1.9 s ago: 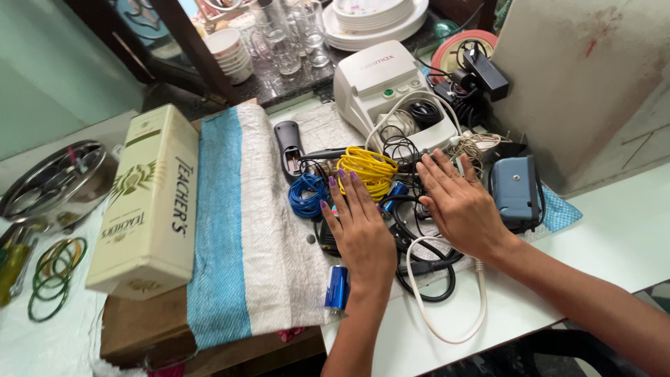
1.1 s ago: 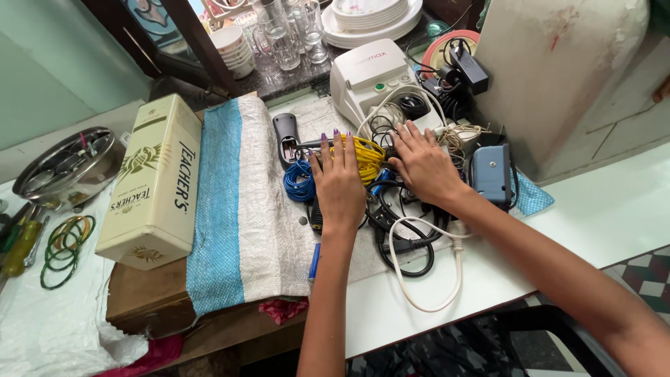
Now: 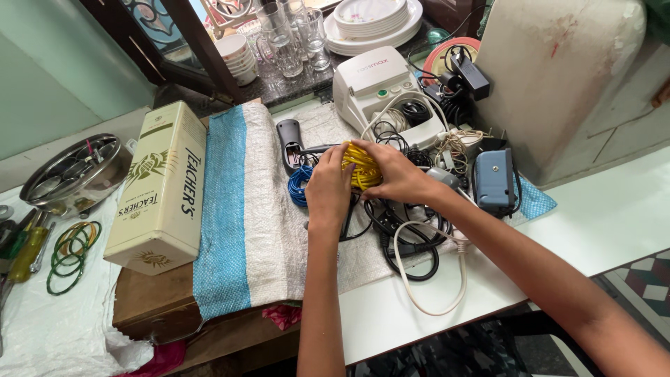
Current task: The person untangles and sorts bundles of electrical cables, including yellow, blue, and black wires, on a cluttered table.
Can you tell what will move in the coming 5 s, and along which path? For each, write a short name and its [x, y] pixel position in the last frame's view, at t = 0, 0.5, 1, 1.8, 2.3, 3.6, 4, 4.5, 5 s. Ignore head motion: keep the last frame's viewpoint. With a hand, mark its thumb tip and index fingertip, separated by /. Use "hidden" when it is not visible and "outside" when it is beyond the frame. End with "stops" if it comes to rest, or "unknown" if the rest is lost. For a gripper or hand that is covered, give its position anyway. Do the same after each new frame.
coiled yellow cable: [360, 167] [369, 149] [378, 161] [378, 187] [375, 187] [365, 178] [362, 177] [368, 168] [372, 168]
left hand: [352, 163]/[343, 144] [341, 165]/[333, 146] [364, 175]/[350, 158] [364, 176]/[360, 164] [370, 182]/[349, 170] [345, 165]/[352, 159] [344, 164]/[341, 158] [386, 183]/[382, 165] [371, 174]/[372, 162]
right hand: [364, 198]/[355, 140] [370, 166]/[368, 123] [406, 145]/[385, 131] [390, 177]/[393, 167] [391, 173]/[396, 166] [395, 211]/[383, 194] [395, 199]/[389, 190] [392, 181]/[390, 171] [405, 170]/[400, 166]

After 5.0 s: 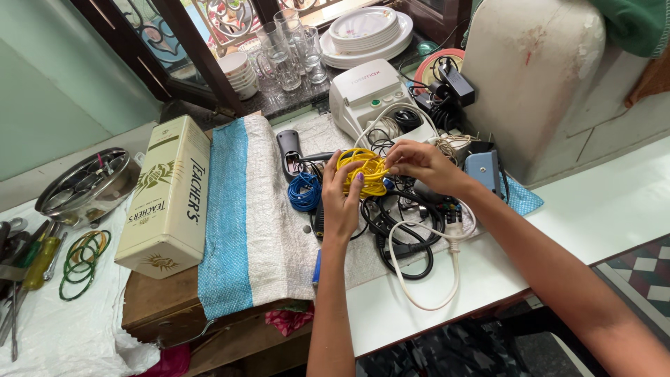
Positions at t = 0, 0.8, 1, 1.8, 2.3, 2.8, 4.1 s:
coiled yellow cable: [363, 172] [354, 171] [352, 170] [353, 166] [361, 173] [350, 161] [352, 154]
left hand: [360, 175]/[361, 165] [348, 169]/[352, 161] [354, 176]/[351, 161] [356, 175]/[341, 156] [357, 166]/[342, 155] [335, 160]/[331, 145] [340, 161]/[336, 157]
right hand: [392, 171]/[387, 168] [368, 184]/[370, 177] [365, 185]/[364, 178] [374, 142]/[353, 151] [368, 166]/[357, 149] [366, 151]/[356, 131] [374, 141]/[365, 131]

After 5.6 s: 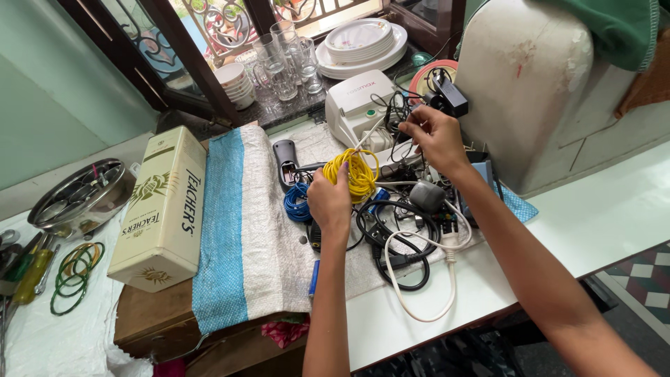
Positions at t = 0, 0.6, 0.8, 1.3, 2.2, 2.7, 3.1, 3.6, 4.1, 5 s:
thin black cable: [398, 117] [375, 135] [367, 146] [363, 165] [370, 167] [366, 159] [369, 156] [374, 159] [367, 165] [357, 184]
left hand: [343, 164]/[327, 174] [357, 159]/[356, 158] [366, 162]/[367, 155] [350, 169]/[349, 155] [366, 171]/[359, 155] [343, 171]/[337, 156] [349, 169]/[346, 167] [351, 171]/[350, 171] [336, 170]/[341, 160] [345, 172]/[347, 161]
right hand: [401, 129]/[408, 129] [386, 142]/[387, 144] [379, 156]/[378, 154] [380, 165]/[375, 144] [379, 151]/[375, 151] [388, 145]/[386, 141] [391, 131]/[391, 132] [404, 136]/[401, 131] [403, 143]/[400, 114] [360, 190]/[372, 175]

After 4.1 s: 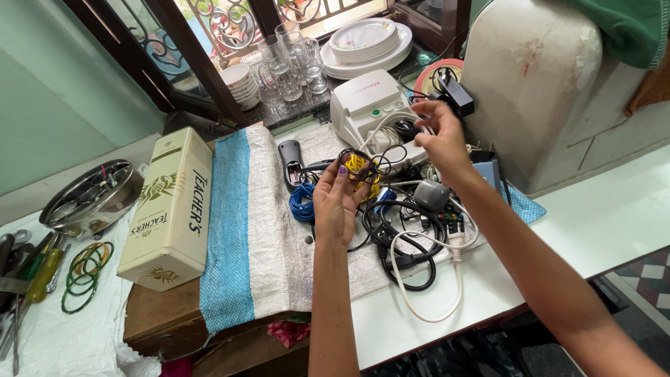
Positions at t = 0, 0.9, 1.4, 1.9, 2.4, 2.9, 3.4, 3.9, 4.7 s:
thin black cable: [373, 163] [362, 183] [371, 158] [368, 165] [374, 142] [360, 179] [376, 158] [378, 147] [379, 151]
left hand: [342, 169]/[347, 159] [351, 171]/[353, 159] [343, 175]/[340, 171] [319, 160]/[327, 158] [328, 166]/[324, 185] [365, 162]/[367, 151] [363, 183]/[359, 181] [336, 176]/[331, 178] [352, 195]/[343, 190]
right hand: [408, 142]/[405, 113] [365, 188]/[377, 173] [414, 122]/[414, 134] [400, 166]/[406, 156] [466, 89]/[460, 103] [398, 162]/[396, 117] [421, 112]/[412, 123] [446, 102]/[449, 97] [433, 100]/[428, 107]

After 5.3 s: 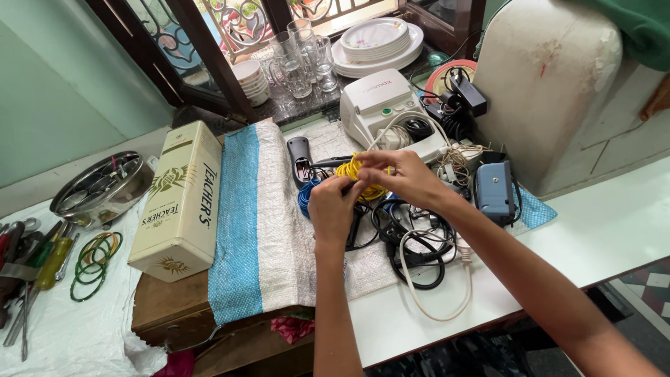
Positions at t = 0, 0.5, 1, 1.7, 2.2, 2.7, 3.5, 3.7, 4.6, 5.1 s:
thin black cable: [361, 183] [370, 173] [353, 170] [363, 184] [365, 181] [369, 165] [364, 162] [378, 165] [366, 171] [350, 166]
left hand: [366, 182]/[354, 183] [352, 185]/[343, 169] [313, 170]/[316, 171] [350, 165]/[343, 150] [361, 169]/[350, 151] [361, 168]/[368, 165] [343, 164]/[359, 166] [369, 171]/[372, 174] [344, 159]/[344, 154] [338, 161]/[324, 146]
right hand: [366, 175]/[359, 160] [397, 153]/[392, 147] [395, 163]/[387, 159] [364, 175]/[359, 179] [367, 182]/[365, 183] [386, 146]/[383, 154] [377, 160]/[384, 163] [391, 141]/[389, 154] [387, 154]/[367, 179] [390, 203]/[388, 199]

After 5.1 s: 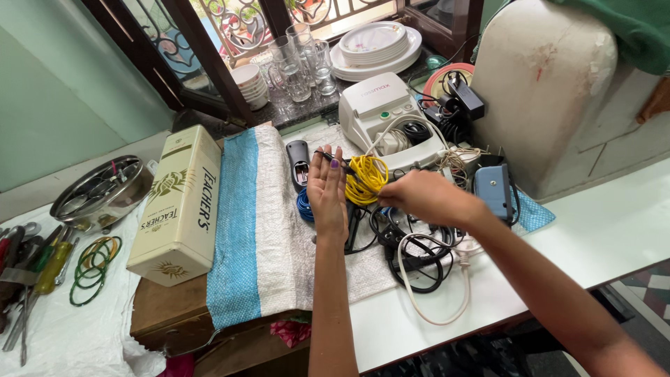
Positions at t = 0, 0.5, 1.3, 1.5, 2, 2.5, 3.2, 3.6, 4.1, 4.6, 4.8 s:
thin black cable: [345, 168] [380, 179] [373, 176] [368, 165] [378, 175] [338, 160] [342, 158] [372, 177] [348, 166] [355, 184] [349, 198]
left hand: [334, 163]/[320, 148] [381, 189]/[388, 171] [369, 175]/[379, 175] [366, 156]/[372, 151] [370, 163]/[383, 159] [321, 158]/[331, 143] [330, 154]/[337, 140] [367, 173]/[378, 180] [335, 168]/[348, 165] [351, 171]/[349, 169] [336, 180]/[336, 187]
right hand: [387, 204]/[385, 200] [383, 171]/[381, 171] [386, 165]/[390, 172] [371, 164]/[371, 175] [383, 176]/[386, 177] [365, 195]/[365, 208] [362, 205]/[362, 212] [380, 168]/[380, 167] [357, 194]/[348, 179] [356, 193]/[343, 168] [345, 205]/[335, 184]

